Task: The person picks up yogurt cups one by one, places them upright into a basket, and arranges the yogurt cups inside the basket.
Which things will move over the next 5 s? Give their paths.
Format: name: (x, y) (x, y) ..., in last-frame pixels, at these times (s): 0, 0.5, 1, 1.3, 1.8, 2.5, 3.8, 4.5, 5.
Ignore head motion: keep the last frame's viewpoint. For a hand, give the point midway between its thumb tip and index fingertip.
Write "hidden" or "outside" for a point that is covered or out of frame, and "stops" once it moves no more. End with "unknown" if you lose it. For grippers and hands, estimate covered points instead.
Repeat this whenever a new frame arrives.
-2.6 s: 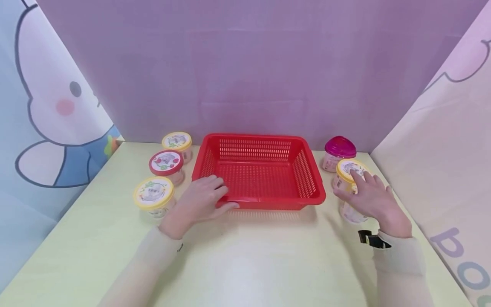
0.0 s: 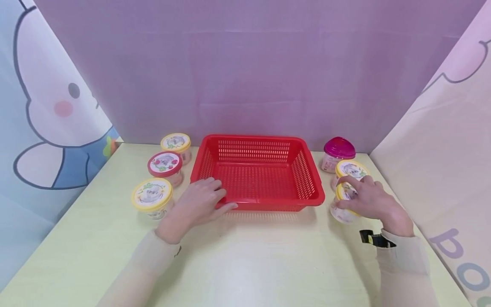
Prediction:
yogurt cup with yellow lid: (349, 203) (345, 189) (342, 174) (338, 164) (320, 153) (296, 147) (275, 162) (262, 164) (263, 164)
right hand: (335, 194) (332, 181) (330, 167) (325, 158) (309, 148) (283, 140) (262, 157) (250, 163) (251, 156)

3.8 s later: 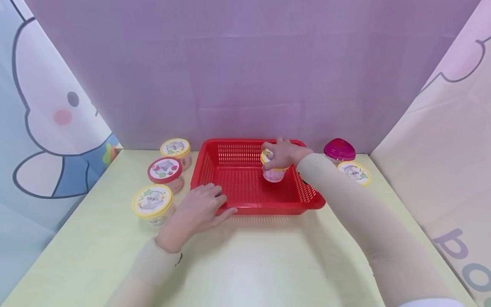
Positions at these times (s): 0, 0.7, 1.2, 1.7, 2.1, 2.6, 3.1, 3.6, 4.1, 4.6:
yogurt cup with yellow lid: (275, 165) (262, 167) stops
right hand: (262, 160) (250, 167) (251, 160) (262, 143) (278, 138) (302, 147) (321, 157) (334, 163) (335, 170) (334, 174)

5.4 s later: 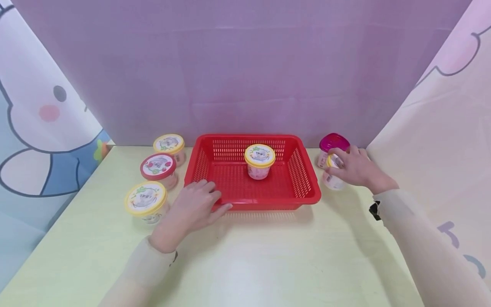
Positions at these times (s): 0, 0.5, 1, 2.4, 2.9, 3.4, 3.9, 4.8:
yogurt cup with yellow lid: (338, 172) (331, 164) (325, 153) (275, 174) (264, 181) (261, 184) stops
right hand: (326, 162) (320, 158) (314, 150) (262, 172) (250, 181) (246, 186) (244, 186) (270, 160)

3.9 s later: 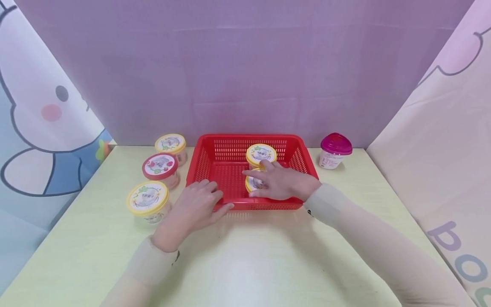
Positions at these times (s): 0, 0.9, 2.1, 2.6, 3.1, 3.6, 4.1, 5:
right hand: (246, 186) (272, 159) (311, 131) (319, 131) (320, 139) (321, 145) (322, 148) (322, 137)

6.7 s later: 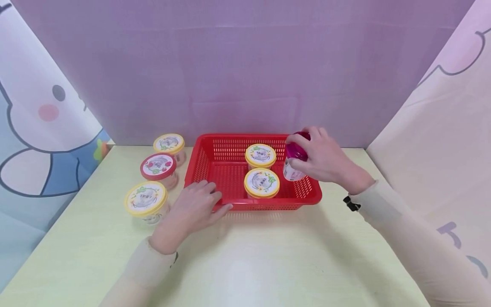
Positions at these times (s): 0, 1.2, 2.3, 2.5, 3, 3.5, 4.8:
yogurt cup with magenta lid: (296, 158) (291, 177) (287, 182) stops
right hand: (288, 153) (280, 176) (274, 186) (275, 187) (273, 177) (279, 178) (286, 205)

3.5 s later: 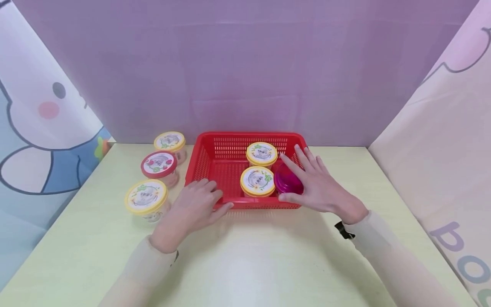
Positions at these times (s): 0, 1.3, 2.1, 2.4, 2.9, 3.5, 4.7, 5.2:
yogurt cup with yellow lid: (148, 201) (148, 201) (148, 201) (148, 201) (148, 201) (152, 201) (155, 195) (157, 179)
left hand: (223, 206) (223, 206) (217, 188) (190, 171) (165, 176) (162, 193) (162, 185) (167, 166)
right hand: (280, 176) (287, 204) stops

